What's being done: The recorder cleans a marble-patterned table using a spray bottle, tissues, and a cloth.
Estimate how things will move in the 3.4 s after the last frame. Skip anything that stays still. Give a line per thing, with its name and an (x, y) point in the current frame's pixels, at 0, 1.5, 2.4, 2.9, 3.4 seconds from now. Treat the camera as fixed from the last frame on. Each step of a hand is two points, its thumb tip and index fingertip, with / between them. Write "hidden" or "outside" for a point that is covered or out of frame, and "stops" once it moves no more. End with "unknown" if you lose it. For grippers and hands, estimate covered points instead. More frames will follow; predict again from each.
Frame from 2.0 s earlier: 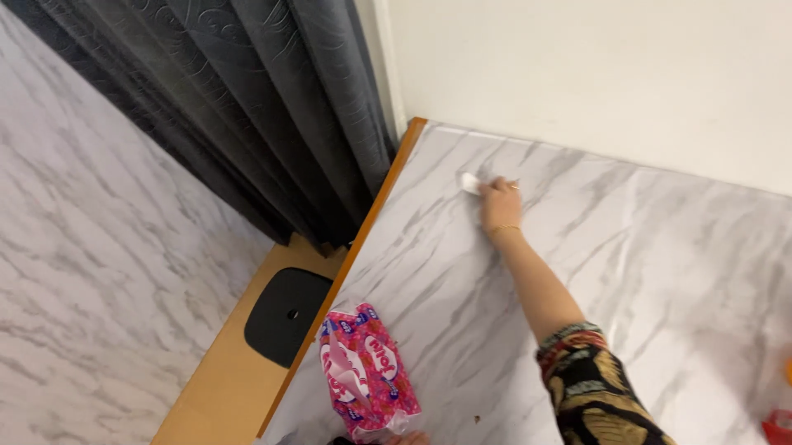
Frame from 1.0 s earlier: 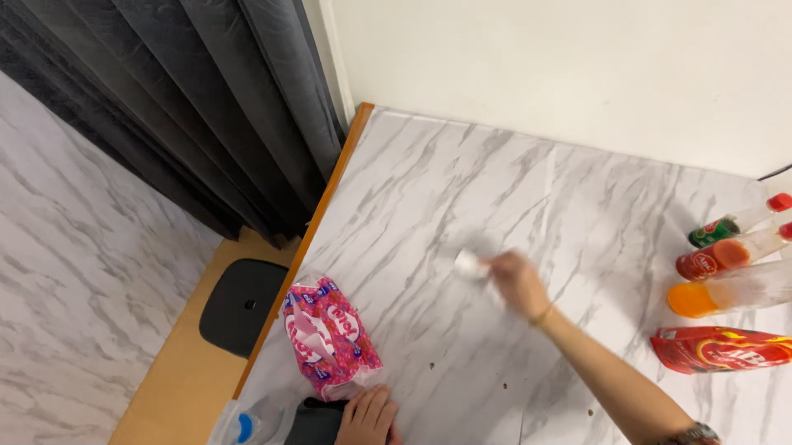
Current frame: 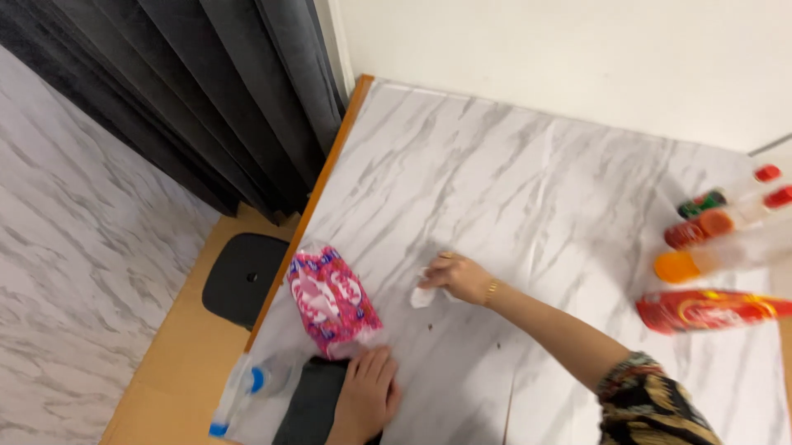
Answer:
crumpled white tissue: (423, 293) (445, 321) (566, 340) (552, 335) (571, 343)
right hand: (442, 284)/(422, 286) (460, 340)/(455, 316) (584, 368)/(580, 349) (579, 352)/(568, 334) (596, 361)/(593, 347)

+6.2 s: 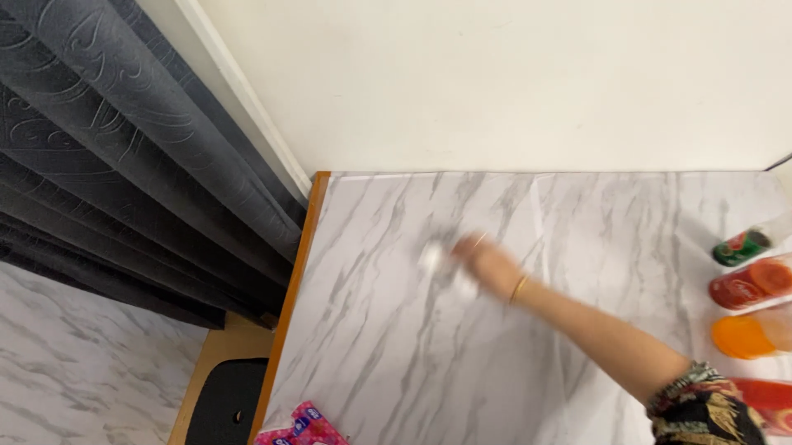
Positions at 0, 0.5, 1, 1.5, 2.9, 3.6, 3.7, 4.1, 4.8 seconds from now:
crumpled white tissue: (442, 262) (387, 165) (310, 262) (430, 392) outside (388, 435) (416, 440) (336, 343) (493, 332)
right hand: (471, 265)/(451, 252) (394, 176)/(389, 165) (336, 259)/(313, 263) (453, 389)/(432, 395) outside outside/(391, 437) outside (360, 359)/(342, 339) (502, 345)/(500, 336)

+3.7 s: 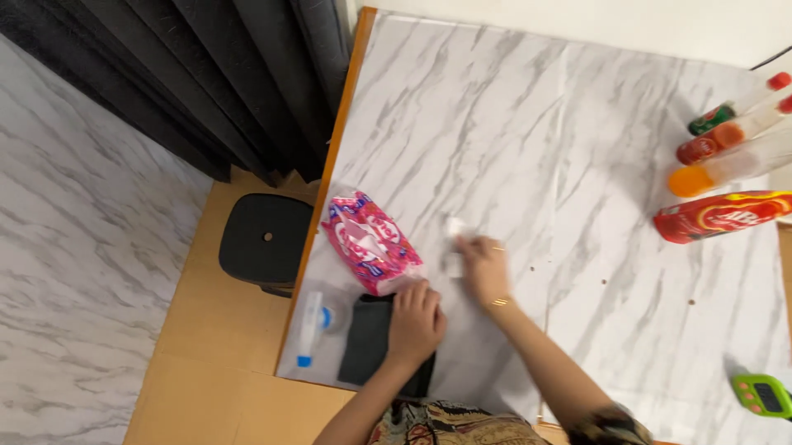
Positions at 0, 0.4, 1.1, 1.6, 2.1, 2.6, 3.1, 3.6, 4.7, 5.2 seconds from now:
crumpled white tissue: (454, 237) (393, 159) (519, 168) (451, 261) (469, 299) (655, 256) (618, 250) (694, 273) (590, 196) (501, 237)
left hand: (440, 310)/(435, 297) (443, 314)/(437, 298) (439, 313)/(435, 303) (434, 315)/(431, 304) (433, 318)/(429, 310) (427, 317)/(423, 311) (428, 320)/(423, 311) (427, 317)/(424, 309) (431, 318)/(426, 311) (433, 320)/(428, 314)
right hand: (466, 254)/(457, 240) (412, 174)/(399, 155) (526, 177)/(524, 171) (454, 284)/(456, 264) (476, 317)/(472, 294) (675, 264)/(676, 269) (604, 266)/(622, 249) (675, 288)/(692, 277) (602, 216)/(600, 191) (521, 242)/(508, 238)

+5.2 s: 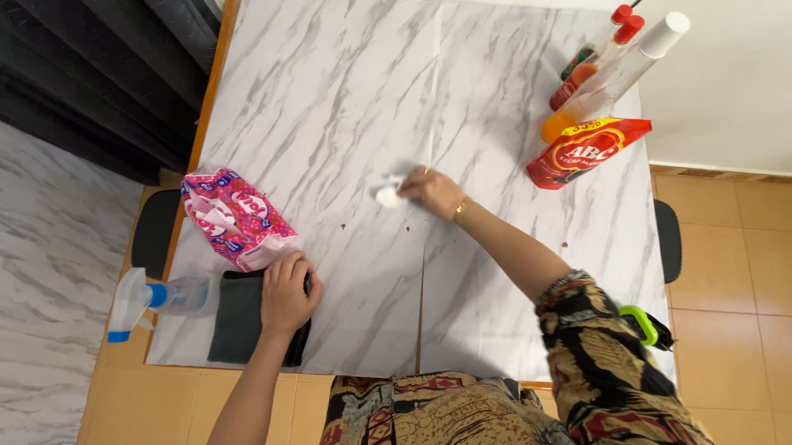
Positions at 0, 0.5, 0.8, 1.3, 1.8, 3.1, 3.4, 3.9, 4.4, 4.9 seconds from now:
crumpled white tissue: (391, 194) (443, 260) (438, 288) (489, 210) (489, 206) (344, 293) (379, 224) (382, 203) (407, 312) (634, 190)
folded dark grey cloth: (251, 319) (251, 319) (251, 319) (251, 319) (251, 319) (275, 320) (261, 339) (253, 335) (259, 321) (228, 322)
left hand: (314, 276)/(309, 270) (314, 273)/(308, 266) (315, 272)/(310, 266) (316, 273)/(312, 266) (314, 271)/(310, 264) (256, 331)/(249, 324) (244, 354)/(245, 328) (228, 332)/(220, 308) (248, 323)/(227, 289) (296, 299)/(276, 278)
right hand: (412, 197)/(398, 193) (474, 269)/(455, 261) (452, 312)/(439, 297) (509, 218)/(509, 205) (506, 222)/(497, 207) (358, 287)/(343, 279) (399, 248)/(384, 224) (407, 223)/(394, 204) (436, 326)/(416, 308) (628, 212)/(625, 198)

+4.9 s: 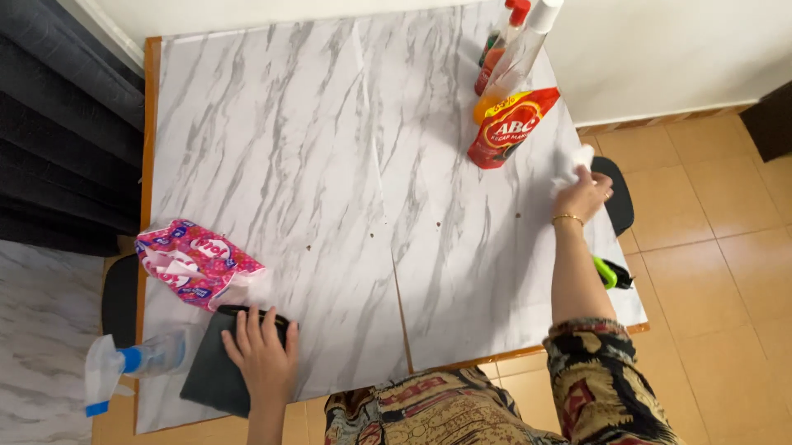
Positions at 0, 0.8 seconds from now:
crumpled white tissue: (578, 163) (448, 225)
right hand: (578, 184)/(572, 171) (475, 194)/(469, 180)

